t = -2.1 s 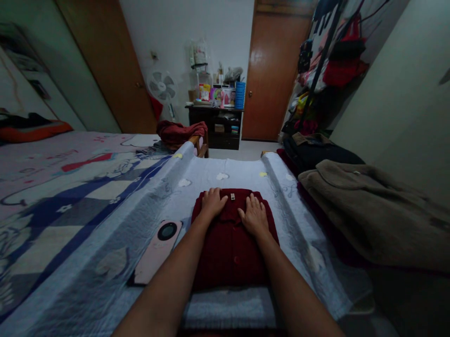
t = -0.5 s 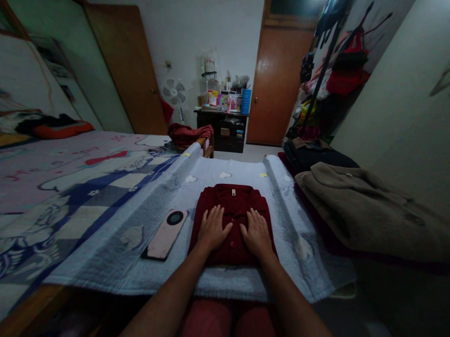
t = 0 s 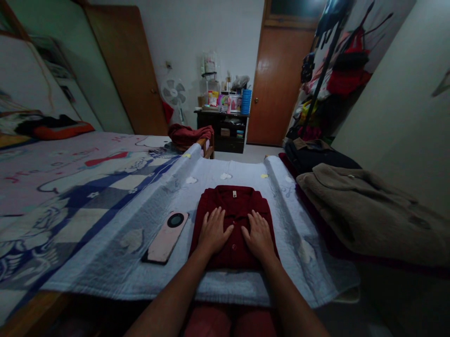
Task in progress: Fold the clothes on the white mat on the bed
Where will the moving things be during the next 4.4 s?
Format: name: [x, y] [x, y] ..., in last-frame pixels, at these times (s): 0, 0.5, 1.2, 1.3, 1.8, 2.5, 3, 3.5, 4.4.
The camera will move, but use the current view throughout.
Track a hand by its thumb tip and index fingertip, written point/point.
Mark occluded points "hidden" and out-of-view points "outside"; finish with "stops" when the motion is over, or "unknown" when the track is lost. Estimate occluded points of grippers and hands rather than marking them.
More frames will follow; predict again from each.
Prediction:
dark red button-up shirt: [236, 227] [234, 227] [233, 227] [233, 227] [237, 226] [359, 205] [423, 196] [402, 213] [393, 210]
left hand: [231, 226]/[225, 211] [223, 221]/[221, 211] [206, 214]/[204, 209] [207, 211]/[211, 210] [215, 211]/[212, 196] [319, 172]/[301, 147] unknown
right hand: [244, 227]/[249, 215] [264, 219]/[267, 210] [263, 216]/[263, 217] [263, 215]/[259, 215] [261, 211]/[259, 203] [387, 174]/[379, 160] outside [434, 198]/[428, 199] unknown

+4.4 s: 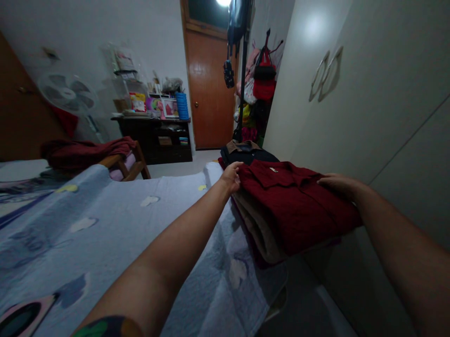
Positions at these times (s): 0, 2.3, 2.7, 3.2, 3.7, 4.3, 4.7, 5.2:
left hand: [246, 164]/[248, 163] [270, 187]/[271, 177] [198, 232]/[198, 218] [145, 261]/[145, 247] stops

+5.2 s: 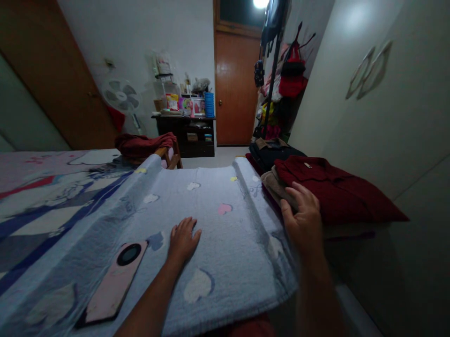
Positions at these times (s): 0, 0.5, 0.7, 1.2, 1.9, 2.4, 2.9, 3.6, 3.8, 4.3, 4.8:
dark red button-up shirt: [334, 190] [336, 188] [336, 188] [272, 204] [223, 229] [228, 240] [221, 231] [214, 240] [214, 241] [207, 220] [214, 233]
left hand: [197, 230]/[196, 221] [219, 227]/[218, 218] [247, 215]/[248, 209] [230, 191]/[231, 190] [161, 200]/[172, 198] [198, 236]/[208, 212] [175, 209]/[176, 206] [176, 238]/[183, 233] [170, 235]/[175, 234] [131, 195]/[130, 192] [155, 232]/[158, 223]
right hand: [283, 201]/[283, 189] [321, 200]/[316, 196] [317, 187]/[310, 182] [223, 240]/[214, 244] [242, 219]/[244, 206] [223, 245]/[219, 247] [244, 232]/[233, 220] [227, 185]/[227, 177] [229, 222]/[226, 219] [239, 235]/[231, 227] [271, 181]/[267, 179]

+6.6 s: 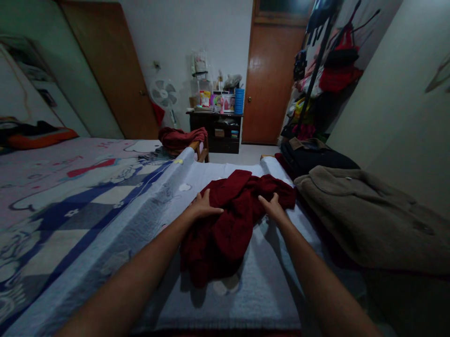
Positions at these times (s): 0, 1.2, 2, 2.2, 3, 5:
dark red button-up shirt: [231, 217] [215, 234] [162, 210] [152, 200] hidden [88, 194]
left hand: [220, 212]/[209, 191] [225, 189]/[227, 187] [164, 164]/[153, 155] [203, 206]/[199, 198] unknown
right hand: [258, 196]/[269, 192] [230, 197]/[228, 191] [236, 223]/[234, 221] [236, 224]/[235, 221] [237, 225]/[235, 222] [227, 223]/[222, 222]

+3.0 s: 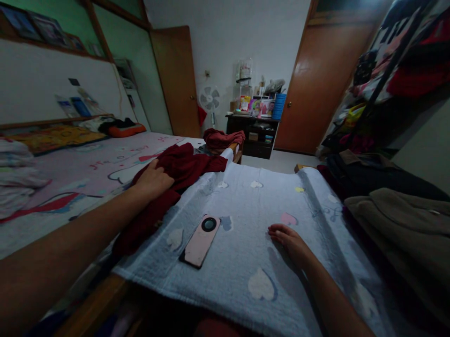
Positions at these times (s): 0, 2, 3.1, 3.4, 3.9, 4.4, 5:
dark red button-up shirt: hidden [161, 177] [155, 193] stops
taupe fleece jacket: [408, 239] [408, 239] [408, 239] outside outside outside [383, 242]
right hand: [275, 233]/[272, 229] [263, 228]/[258, 226] [362, 226]/[370, 214] [405, 247]/[406, 239] [449, 229]/[435, 214] [331, 259]/[321, 254] [441, 265]/outside

